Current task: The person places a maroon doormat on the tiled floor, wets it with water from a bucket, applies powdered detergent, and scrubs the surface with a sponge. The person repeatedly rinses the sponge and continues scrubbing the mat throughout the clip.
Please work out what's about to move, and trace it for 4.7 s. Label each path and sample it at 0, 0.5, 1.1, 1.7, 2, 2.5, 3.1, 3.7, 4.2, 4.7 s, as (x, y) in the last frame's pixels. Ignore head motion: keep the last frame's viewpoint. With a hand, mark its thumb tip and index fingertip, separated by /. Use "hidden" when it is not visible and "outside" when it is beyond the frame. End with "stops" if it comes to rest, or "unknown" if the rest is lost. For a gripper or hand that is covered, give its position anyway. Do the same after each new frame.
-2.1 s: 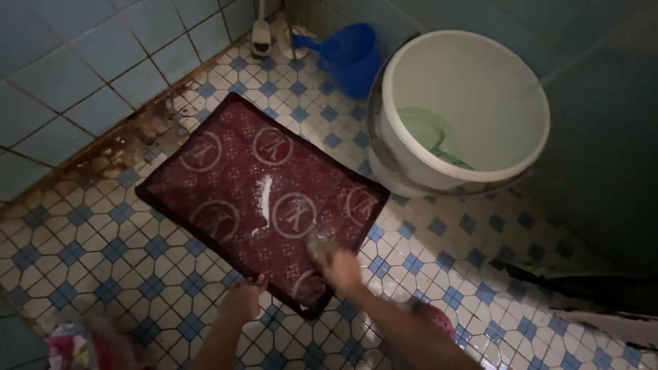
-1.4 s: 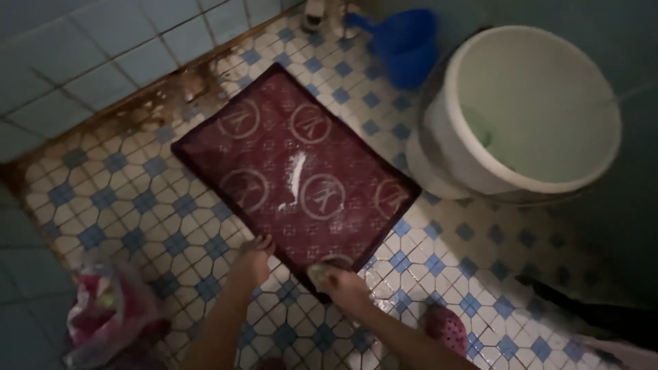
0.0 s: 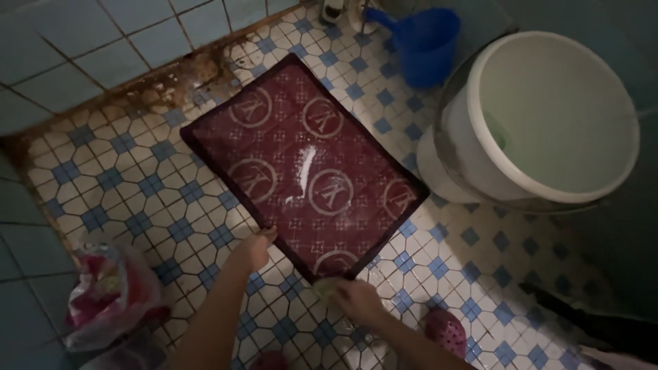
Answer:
green hand scrubber: (328, 290) (293, 229) (277, 198) (278, 178) (324, 225) (276, 159) (355, 174) (317, 211) (308, 186) (309, 192)
left hand: (259, 250)/(276, 230) (259, 246)/(272, 224) (255, 242)/(261, 232) (251, 238)/(265, 214) (251, 245)/(266, 220) (253, 249)/(265, 222) (273, 242)/(279, 221) (271, 257)/(273, 238) (268, 263)/(281, 237) (267, 265)/(282, 239)
right hand: (331, 295)/(330, 285) (294, 225)/(299, 222) (275, 196)/(279, 192) (276, 177)/(283, 174) (324, 223)/(327, 220) (278, 157)/(287, 161) (354, 172)/(359, 173) (318, 210)/(327, 212) (304, 182)/(309, 178) (305, 182)/(310, 177)

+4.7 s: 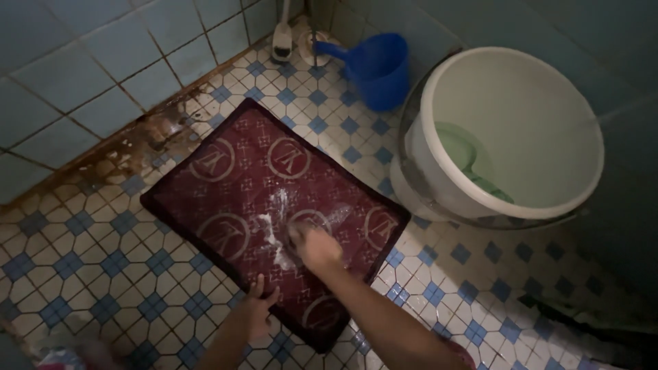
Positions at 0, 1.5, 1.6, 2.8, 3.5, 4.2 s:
green hand scrubber: (297, 238) (362, 238) (370, 248) (367, 221) (360, 230) (367, 222)
left hand: (267, 321)/(279, 289) (264, 322)/(275, 292) (266, 321)/(275, 292) (298, 270)/(310, 248) (304, 280)/(314, 253) (307, 282)/(315, 253)
right hand: (291, 230)/(296, 223) (355, 234)/(358, 228) (360, 243)/(363, 237) (361, 222)/(365, 215) (358, 228)/(358, 221) (361, 219)/(362, 211)

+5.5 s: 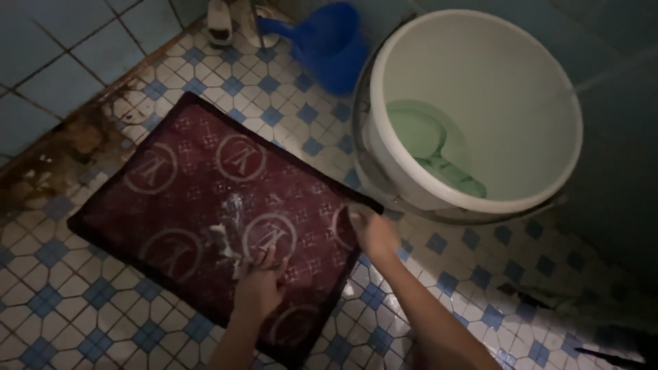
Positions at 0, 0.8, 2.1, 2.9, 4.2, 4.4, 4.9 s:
maroon patterned doormat: (226, 224) (226, 224) (224, 222) (271, 261) (249, 271) stops
green hand scrubber: (358, 215) (310, 185) (325, 216) (325, 271) (278, 272) (309, 316) (277, 304)
left hand: (284, 288)/(285, 259) (288, 287)/(285, 258) (327, 275)/(324, 265) (343, 319)/(344, 313) (241, 335)/(207, 290) (230, 329)/(210, 288) (208, 317)/(215, 285)
right hand: (348, 211)/(349, 203) (307, 186)/(307, 182) (329, 217)/(332, 213) (324, 275)/(332, 259) (276, 261)/(273, 258) (304, 304)/(303, 298) (271, 299)/(267, 286)

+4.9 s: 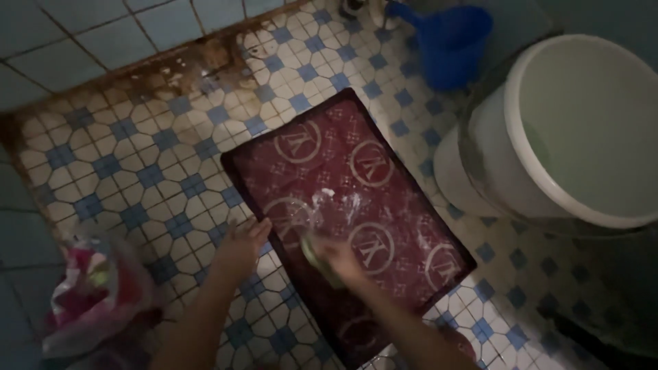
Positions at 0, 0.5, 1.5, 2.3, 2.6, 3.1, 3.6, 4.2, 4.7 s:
green hand scrubber: (319, 257) (274, 217) (306, 271) (288, 185) (345, 234) (319, 184) (321, 162) (332, 161) (370, 211)
left hand: (253, 245)/(269, 219) (234, 229)/(251, 202) (239, 231)/(251, 202) (268, 243)/(244, 201) (264, 245)/(244, 204) (258, 239)/(243, 207) (261, 244)/(241, 205) (287, 240)/(302, 209) (294, 245)/(301, 215)
right hand: (317, 251)/(313, 238) (271, 214)/(273, 209) (309, 269)/(305, 263) (286, 179)/(288, 172) (345, 227)/(341, 218) (319, 187)/(322, 181) (319, 159)/(323, 153) (328, 156)/(334, 153) (370, 208)/(374, 201)

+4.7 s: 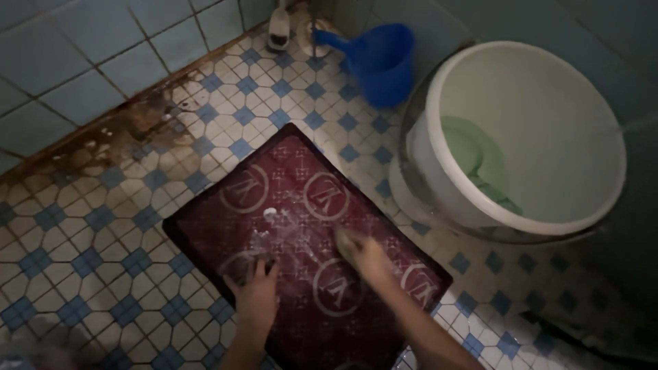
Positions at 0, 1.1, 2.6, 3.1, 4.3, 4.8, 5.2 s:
green hand scrubber: (347, 244) (366, 219) (382, 253) (365, 224) (323, 187) (354, 246) (371, 228)
left hand: (274, 297)/(277, 264) (267, 298)/(273, 269) (298, 264)/(304, 237) (302, 275)/(305, 238) stops
right hand: (346, 241)/(350, 232) (365, 215)/(369, 210) (381, 243)/(384, 239) (362, 210)/(362, 211) (321, 183)/(327, 178) (352, 230)/(354, 228) (370, 218)/(371, 214)

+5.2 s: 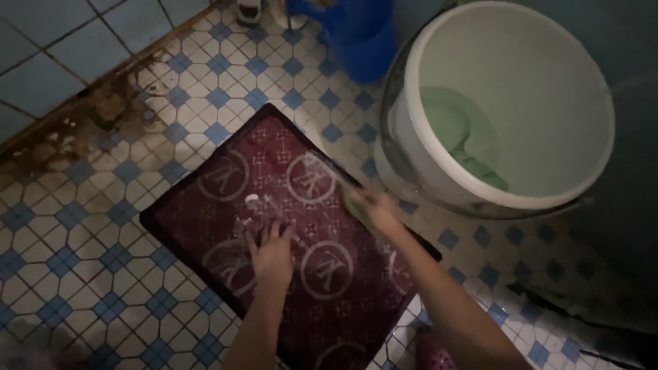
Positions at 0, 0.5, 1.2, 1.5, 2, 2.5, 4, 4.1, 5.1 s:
green hand scrubber: (356, 206) (315, 163) (321, 164) (377, 221) (324, 174) (333, 225) (246, 254) (241, 253) (214, 196)
left hand: (286, 252)/(290, 223) (290, 259)/(290, 227) (290, 254)/(291, 227) (290, 257)/(291, 225) (286, 262)/(292, 228) (228, 272)/(209, 238) (223, 278)/(178, 231) (226, 277)/(180, 234) (221, 280)/(185, 243)
right hand: (353, 195)/(355, 192) (309, 157)/(315, 153) (318, 160)/(322, 154) (378, 214)/(379, 212) (323, 183)/(328, 179) (330, 230)/(337, 223) (244, 262)/(244, 258) (238, 257)/(241, 251) (205, 197)/(212, 197)

